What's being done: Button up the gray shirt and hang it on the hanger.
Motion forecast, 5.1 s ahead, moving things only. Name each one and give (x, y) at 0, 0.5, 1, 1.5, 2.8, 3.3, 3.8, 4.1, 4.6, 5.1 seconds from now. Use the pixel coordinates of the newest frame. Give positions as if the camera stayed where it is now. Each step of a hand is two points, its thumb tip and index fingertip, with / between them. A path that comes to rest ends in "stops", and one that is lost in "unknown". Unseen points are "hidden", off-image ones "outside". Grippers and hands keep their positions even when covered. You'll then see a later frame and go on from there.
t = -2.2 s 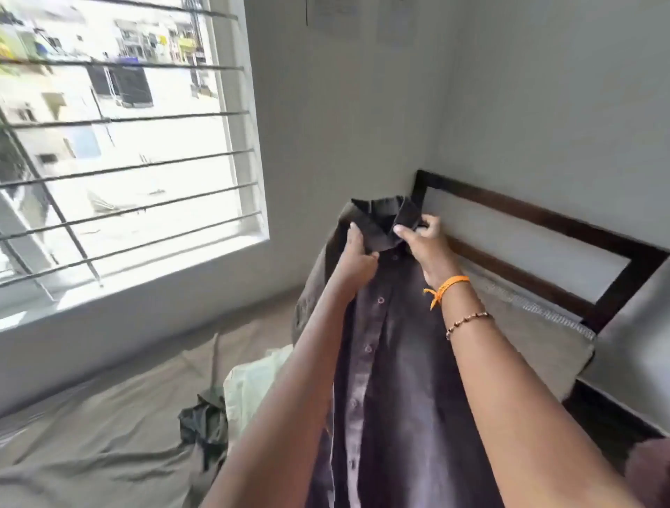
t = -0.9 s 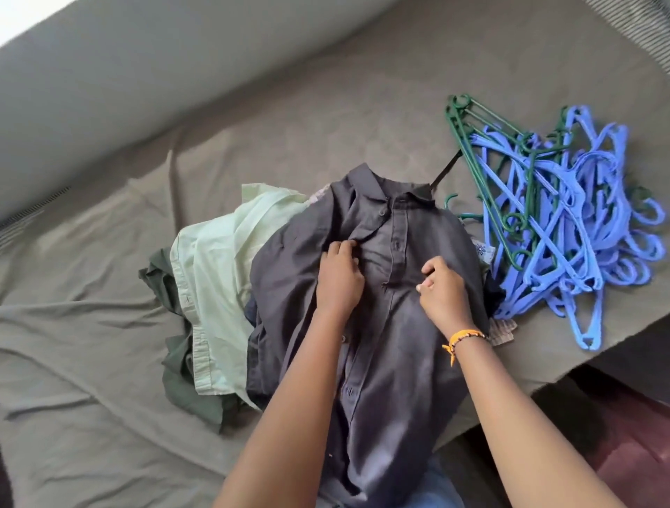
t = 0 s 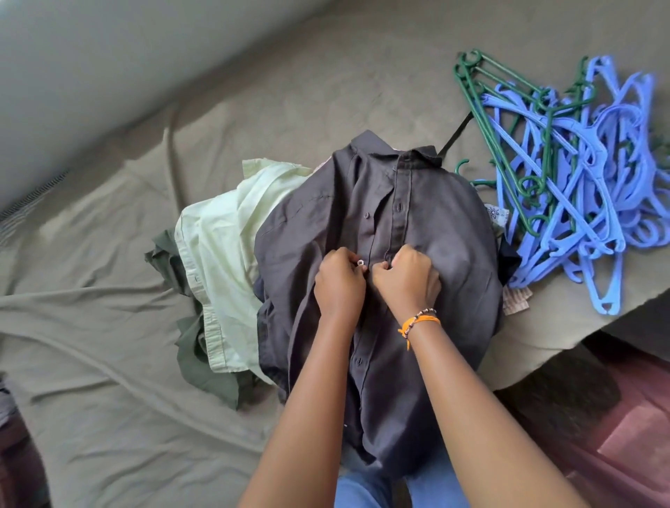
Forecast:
left hand: (358, 262)/(356, 261) (373, 259)/(374, 260) (377, 256)/(379, 252) (383, 260)/(385, 256) (375, 260)/(380, 263) (380, 261)/(382, 264) (385, 260)/(390, 267) (358, 281)/(376, 275) (371, 322)/(365, 319) (373, 313)/(377, 324)
right hand: (387, 262)/(397, 264) (392, 257)/(391, 255) (392, 266)/(390, 249) (394, 273)/(387, 257) (382, 271)/(385, 264) (381, 271)/(387, 264) (389, 266)/(391, 272) (403, 280)/(402, 279) (389, 320)/(392, 331) (379, 318)/(382, 317)

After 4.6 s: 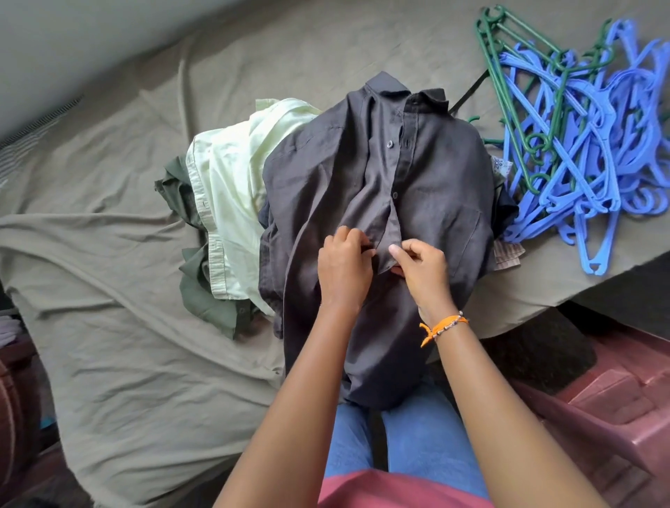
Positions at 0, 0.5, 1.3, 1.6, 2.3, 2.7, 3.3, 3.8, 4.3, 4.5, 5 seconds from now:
dark gray button-up shirt: (379, 233) (381, 231) (379, 232) (377, 235) (371, 252) (365, 259) (366, 258) (368, 258) stops
left hand: (369, 250)/(364, 247) (373, 239)/(376, 247) (377, 239)/(372, 253) (334, 250)/(349, 245) (353, 297)/(349, 298) (348, 302)/(352, 305) (347, 303)/(355, 308) (349, 296)/(354, 305) (332, 301)/(348, 306) (323, 348)/(348, 345) (337, 330)/(341, 323)
right hand: (387, 249)/(389, 258) (378, 244)/(381, 244) (373, 247)/(377, 249) (380, 252)/(384, 253) (367, 306)/(366, 306) (355, 306)/(357, 299) (356, 308)/(355, 308) (355, 308)/(358, 307) (370, 298)/(367, 303) (329, 316)/(357, 318) (375, 348)/(374, 349)

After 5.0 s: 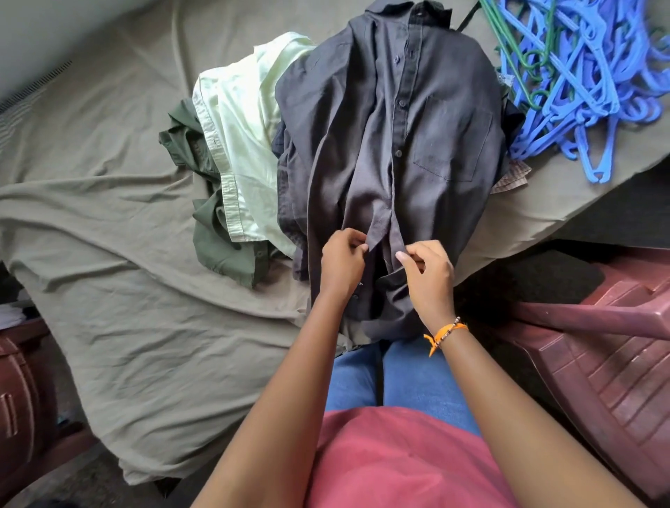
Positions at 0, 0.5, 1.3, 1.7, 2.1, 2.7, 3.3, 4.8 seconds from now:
dark gray button-up shirt: (392, 162) (392, 162) (389, 160) (390, 164) (388, 165) (389, 172) (384, 190) (385, 189)
left hand: (362, 247)/(365, 240) (375, 259)/(373, 257) (379, 260)/(380, 261) (368, 266)/(372, 254) (372, 303)/(375, 297) (368, 305)/(366, 309) (381, 321)/(382, 327) (382, 323)/(385, 334)
right hand: (403, 253)/(403, 255) (384, 261)/(390, 254) (381, 264)/(388, 260) (386, 268)/(389, 258) (370, 277)/(396, 279) (434, 293)/(429, 279) (401, 327)/(404, 314) (390, 329)/(386, 327)

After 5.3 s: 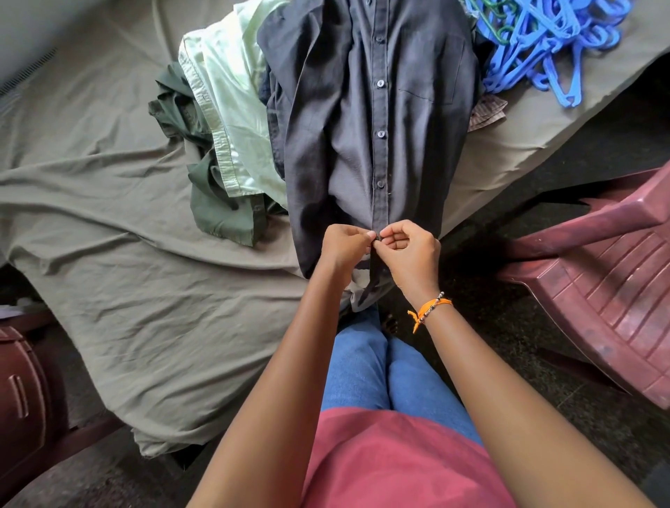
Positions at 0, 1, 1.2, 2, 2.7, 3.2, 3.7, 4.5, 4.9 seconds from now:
dark gray button-up shirt: (368, 110) (366, 114) (366, 114) (358, 102) (376, 111) (374, 101) (380, 95) (384, 83) (382, 73)
green plastic hanger: (494, 10) (494, 10) (494, 10) outside outside outside outside outside outside
left hand: (371, 234)/(377, 239) (395, 107)/(407, 102) (416, 55)/(424, 47) (421, 12)/outside outside outside outside outside outside
right hand: (374, 239)/(380, 236) (433, 106)/(421, 106) (472, 61)/(462, 57) outside outside outside outside outside outside

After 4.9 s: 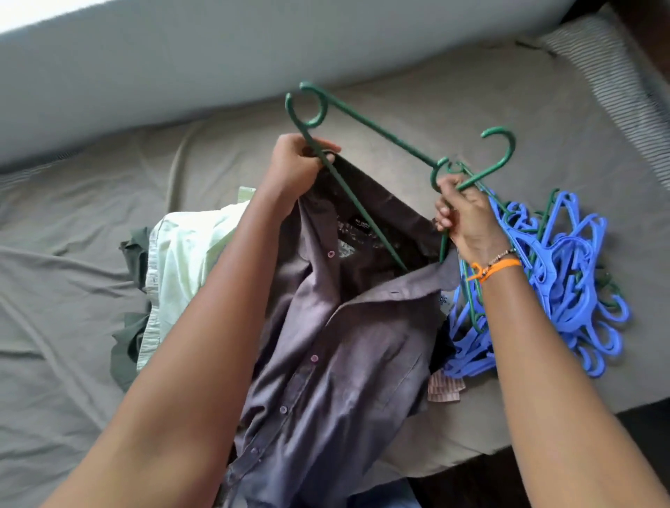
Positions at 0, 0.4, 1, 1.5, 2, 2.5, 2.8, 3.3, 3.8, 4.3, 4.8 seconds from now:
dark gray button-up shirt: (325, 340) (320, 359) (333, 348) (323, 345) (328, 343) (328, 341) (334, 343) (331, 341) (330, 341) (334, 339) (341, 337)
green plastic hanger: (408, 204) (407, 234) (384, 227) (385, 236) stops
left hand: (329, 159)/(338, 147) (287, 161)/(296, 171) (361, 188)/(346, 160) (339, 354)/(329, 345) (356, 266)/(358, 265) (370, 264)/(372, 262) (369, 270)/(374, 265) (370, 275)/(376, 271) (369, 276)/(371, 270) (364, 244)/(371, 241) (383, 236)/(383, 240)
right hand: (442, 181)/(444, 186) (436, 228)/(437, 234) (389, 212)/(399, 220) (362, 262)/(379, 263) (371, 268)/(385, 268) (384, 264)/(387, 264) (379, 271)/(383, 267) (374, 278)/(377, 273) (374, 278)/(379, 275) (395, 246)/(395, 247) (390, 249)/(391, 243)

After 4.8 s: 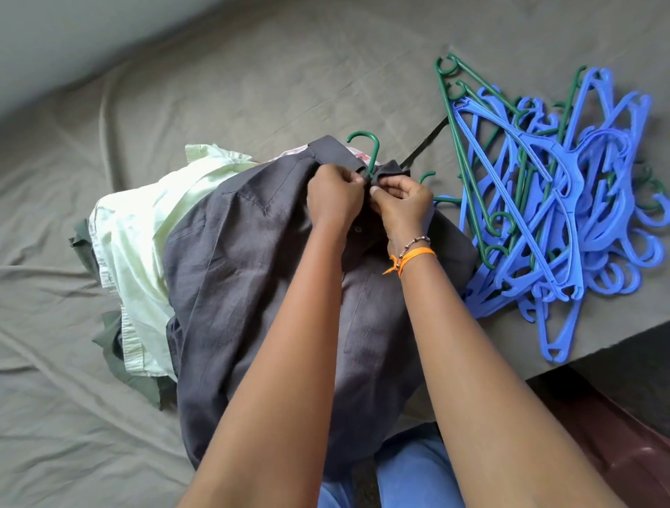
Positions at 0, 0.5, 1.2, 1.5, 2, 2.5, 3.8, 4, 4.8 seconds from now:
dark gray button-up shirt: (335, 302) (328, 307) (322, 307) (325, 308) (322, 306) (319, 315) outside hidden hidden
left hand: (360, 178)/(362, 183) (357, 190)/(361, 192) (360, 191)/(361, 197) (367, 194)/(364, 196) (359, 196)/(359, 206) (354, 224)/(358, 231) unknown
right hand: (372, 192)/(373, 185) (364, 195)/(367, 185) (358, 203)/(358, 195) (361, 205)/(362, 195) (363, 208)/(366, 200) (357, 165)/(372, 163) unknown

